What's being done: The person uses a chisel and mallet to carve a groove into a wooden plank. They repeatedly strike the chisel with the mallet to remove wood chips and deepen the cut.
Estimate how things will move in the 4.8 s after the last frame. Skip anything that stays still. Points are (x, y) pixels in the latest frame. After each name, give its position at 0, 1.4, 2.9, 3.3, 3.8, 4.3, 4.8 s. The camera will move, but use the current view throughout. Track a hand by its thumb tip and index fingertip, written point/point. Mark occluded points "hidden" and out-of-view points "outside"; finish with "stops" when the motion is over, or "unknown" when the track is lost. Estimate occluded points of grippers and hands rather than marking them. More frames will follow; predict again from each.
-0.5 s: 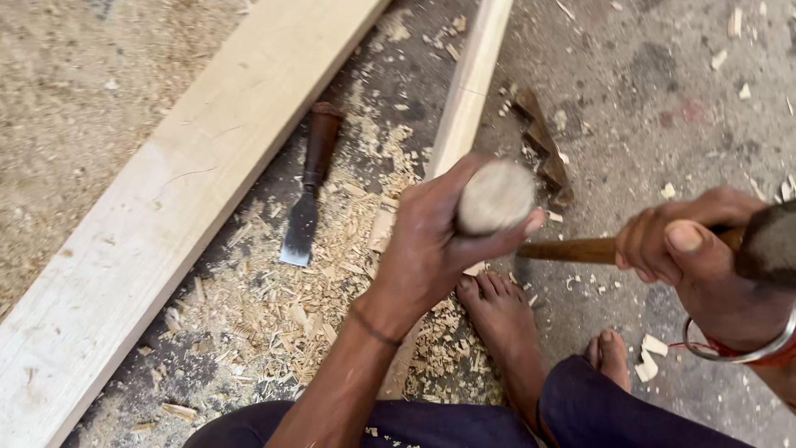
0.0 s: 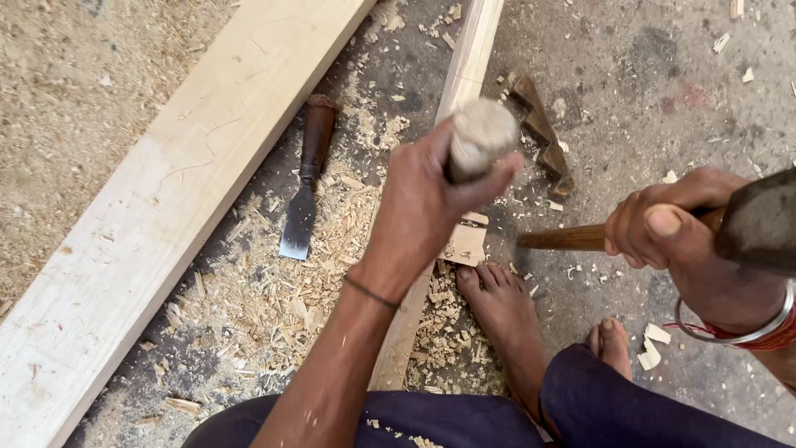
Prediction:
chisel with pale-topped wooden handle: (476, 152) (478, 178) (458, 127) (450, 84) (474, 126) (463, 121) (367, 68)
adze hammer with wooden handle: (709, 228) (704, 228) (687, 251) (701, 249) (702, 243) (715, 238) (716, 242)
left hand: (513, 171)/(492, 131) (521, 191)/(503, 163) (487, 134)/(467, 129) (472, 99)/(461, 92) (509, 128)/(487, 118) (491, 115)/(473, 105) (400, 53)/(404, 54)

